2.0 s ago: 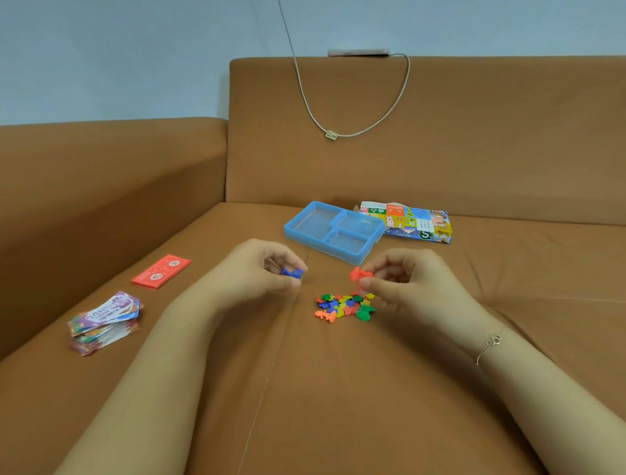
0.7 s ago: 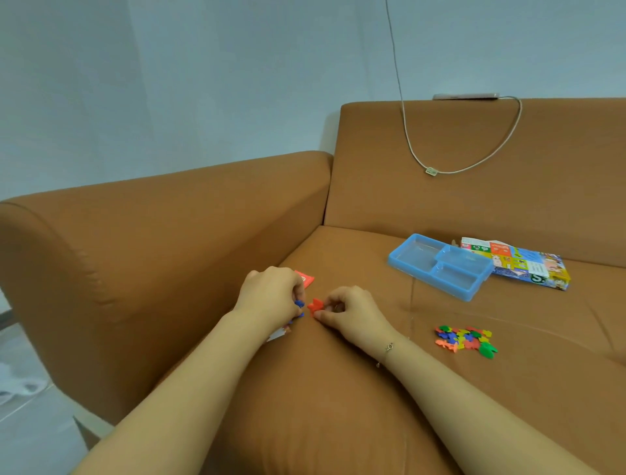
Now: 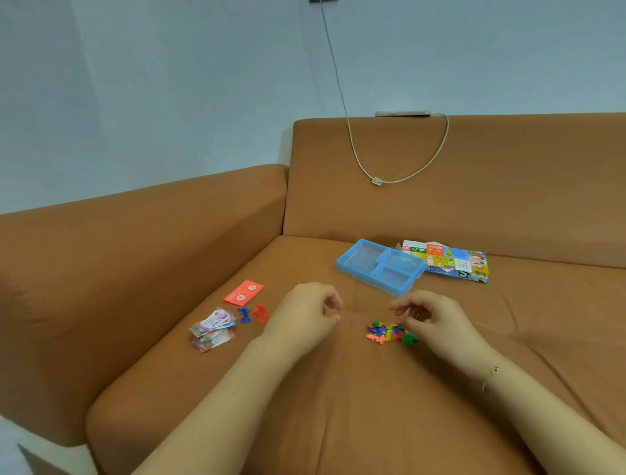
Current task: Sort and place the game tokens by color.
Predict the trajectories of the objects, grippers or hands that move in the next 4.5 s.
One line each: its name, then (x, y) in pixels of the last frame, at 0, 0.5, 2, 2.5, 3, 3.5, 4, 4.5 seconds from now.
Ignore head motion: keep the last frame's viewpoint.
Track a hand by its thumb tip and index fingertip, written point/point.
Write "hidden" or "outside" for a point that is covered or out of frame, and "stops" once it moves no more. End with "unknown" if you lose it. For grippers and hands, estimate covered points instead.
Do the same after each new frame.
orange pawn: (376, 338) (370, 334) (336, 323) (258, 328) (251, 330) (255, 323) (251, 321) (250, 325)
green pawn: (409, 339) (409, 339) (405, 321) (300, 331) (267, 326) (265, 324) stops
left hand: (337, 314)/(343, 308) (388, 330)/(372, 326) (334, 321)/(346, 321) (252, 342)/(262, 329) (255, 328)/(252, 318) (257, 326)/(252, 322) (252, 328)/(249, 316) (357, 333)/(356, 320)
right hand: (408, 321)/(389, 313) (395, 315)/(386, 315) (407, 323)/(409, 328) (304, 335)/(306, 338) (267, 331)/(275, 333) (270, 326)/(273, 326) (277, 327)/(279, 328) (397, 323)/(384, 317)

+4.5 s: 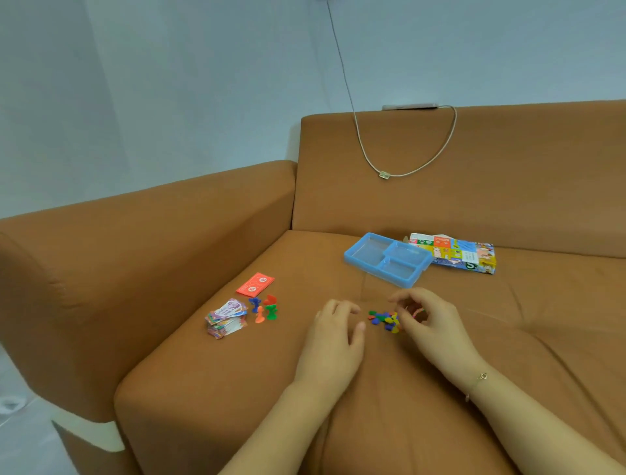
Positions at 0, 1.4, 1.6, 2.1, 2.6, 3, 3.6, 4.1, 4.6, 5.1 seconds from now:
pile of small colored tokens: (387, 320) (412, 332) (412, 332) (410, 332) (410, 331) (405, 329) stops
left hand: (362, 322)/(361, 310) (404, 320)/(417, 321) (404, 319)/(416, 323) (402, 320)/(412, 318) (409, 322)/(421, 317) (393, 308)/(407, 317) (387, 313)/(405, 321) (393, 318)/(413, 318) (386, 322)/(410, 319) (375, 317)/(401, 323)
right hand: (401, 313)/(389, 306) (450, 330)/(414, 323) (450, 325)/(423, 320) (445, 332)/(410, 327) (447, 327)/(417, 321) (445, 329)/(412, 319) (450, 335)/(411, 335) (460, 335)/(421, 337) (468, 336)/(418, 330) (457, 335)/(416, 331)

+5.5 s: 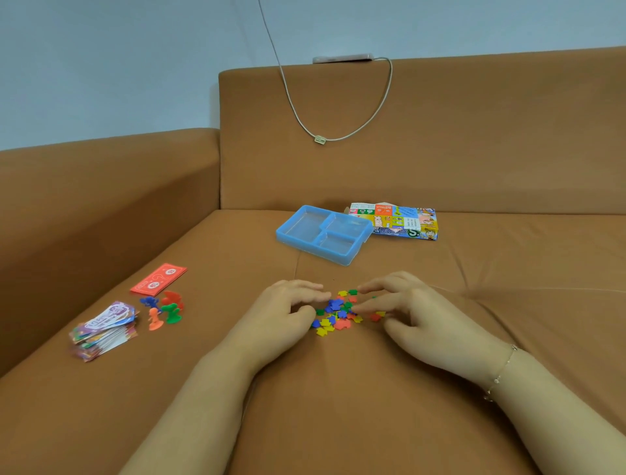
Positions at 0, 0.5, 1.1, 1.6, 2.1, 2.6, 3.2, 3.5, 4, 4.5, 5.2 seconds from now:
left hand: (307, 308)/(337, 295) (305, 305)/(337, 309) (296, 307)/(327, 309) (308, 296)/(314, 308) (310, 286)/(327, 307) (322, 294)/(341, 311) (315, 288)/(336, 306) (321, 290)/(337, 303) (291, 269)/(308, 301) (301, 287)/(317, 310) (339, 325)/(330, 273)
right hand: (389, 314)/(348, 309) (380, 321)/(340, 313) (377, 320)/(339, 310) (384, 321)/(341, 309) (378, 327)/(333, 306) (384, 325)/(340, 317) (374, 327)/(335, 319) (375, 328)/(340, 316) (359, 331)/(326, 313) (351, 342)/(322, 322) (388, 285)/(362, 285)

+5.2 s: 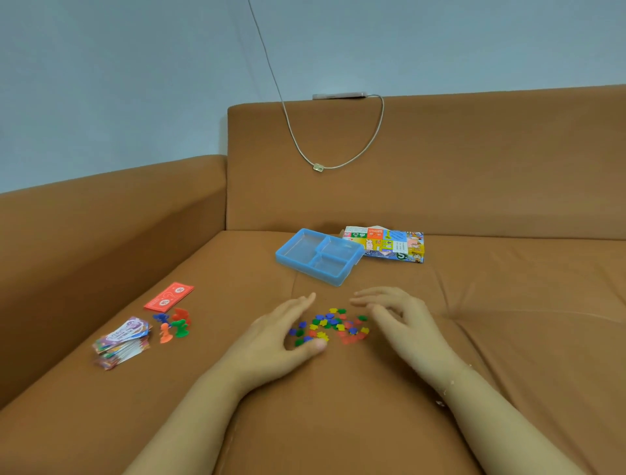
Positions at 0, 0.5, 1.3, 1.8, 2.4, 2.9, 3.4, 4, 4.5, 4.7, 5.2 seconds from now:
pile of small colored tokens: (330, 327) (360, 334) (293, 328) (264, 336) (226, 348) (247, 348) (233, 350) (216, 352) stops
blue plastic tray: (320, 256) (320, 256) (320, 256) (320, 256) (320, 256) (320, 256) (320, 256) (320, 256) (309, 246) (269, 247) (249, 262)
left hand: (325, 341)/(321, 293) (386, 337)/(389, 315) (293, 334)/(299, 328) (236, 332)/(239, 340) (220, 365)/(211, 329) (258, 347)/(263, 314) (240, 329)/(242, 330) (356, 280)/(348, 257) (315, 263)/(316, 267) (281, 259)/(283, 259) (316, 269)/(306, 261)
right hand: (369, 305)/(347, 305) (441, 285)/(413, 278) (388, 312)/(375, 312) (311, 320)/(304, 308) (253, 307)/(225, 311) (305, 304)/(287, 291) (322, 308)/(302, 296) (398, 287)/(393, 272) (396, 262)/(390, 252) (391, 263)/(386, 253) (384, 262)/(377, 254)

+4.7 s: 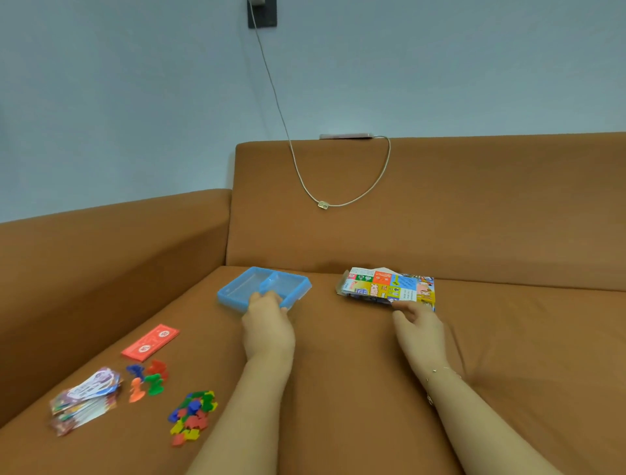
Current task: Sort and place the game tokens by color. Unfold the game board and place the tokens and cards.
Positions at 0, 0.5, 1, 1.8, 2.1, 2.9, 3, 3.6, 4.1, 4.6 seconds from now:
blue plastic tray: (264, 290) (241, 306) (223, 302) (223, 308) stops
colorful paper game board: (382, 283) (382, 283) (382, 283) (380, 285) (386, 268) (389, 294) (390, 293) (368, 297) (392, 289) (435, 295)
white and pink paper sheet: hidden hidden hidden (378, 274) (379, 270) (345, 289) (337, 269) (235, 292) (238, 312) (214, 312)
left hand: (276, 304)/(279, 304) (314, 316)/(304, 306) (262, 324)/(260, 325) (340, 321)/(349, 305) (335, 316)/(345, 302) (318, 287)/(321, 286) (313, 271)/(314, 278) (203, 291)/(215, 291) (248, 279)/(266, 280) (369, 299)/(354, 272)
right hand: (398, 313)/(392, 301) (390, 312)/(382, 302) (387, 313)/(379, 302) (398, 296)/(393, 283) (408, 287)/(402, 295) (389, 300)/(393, 321) (395, 301)/(395, 317) (376, 307)/(373, 319) (399, 301)/(394, 312) (446, 305)/(444, 296)

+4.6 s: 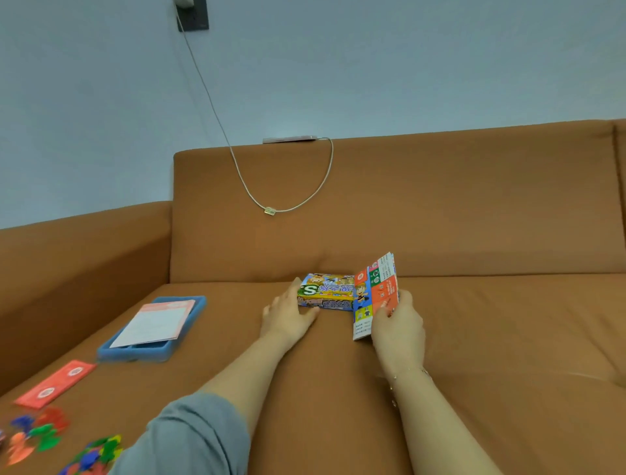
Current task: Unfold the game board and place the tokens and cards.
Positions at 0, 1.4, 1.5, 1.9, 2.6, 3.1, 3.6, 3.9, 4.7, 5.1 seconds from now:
colorful paper game board: (376, 296) (336, 298) (336, 296) (334, 318) (314, 332) (293, 331) (324, 314) (325, 319) (309, 333) (297, 303)
colorful cardboard game box: (331, 292) (145, 304) (147, 308) stops
left hand: (316, 306)/(301, 278) (204, 305)/(190, 293) (241, 294)/(234, 286) (307, 337)/(311, 336) (319, 334)/(316, 342) (292, 312)/(308, 317) (307, 321)/(311, 314) (292, 328)/(289, 322) (269, 300)/(270, 318) (247, 314)/(249, 316)
right hand: (387, 306)/(386, 296) (350, 314)/(344, 299) (348, 313)/(347, 303) (350, 332)/(358, 328) (339, 327)/(333, 351) (310, 330)/(297, 351) (367, 309)/(349, 309) (362, 314)/(353, 310) (354, 302)/(356, 305) (368, 311)/(383, 302)

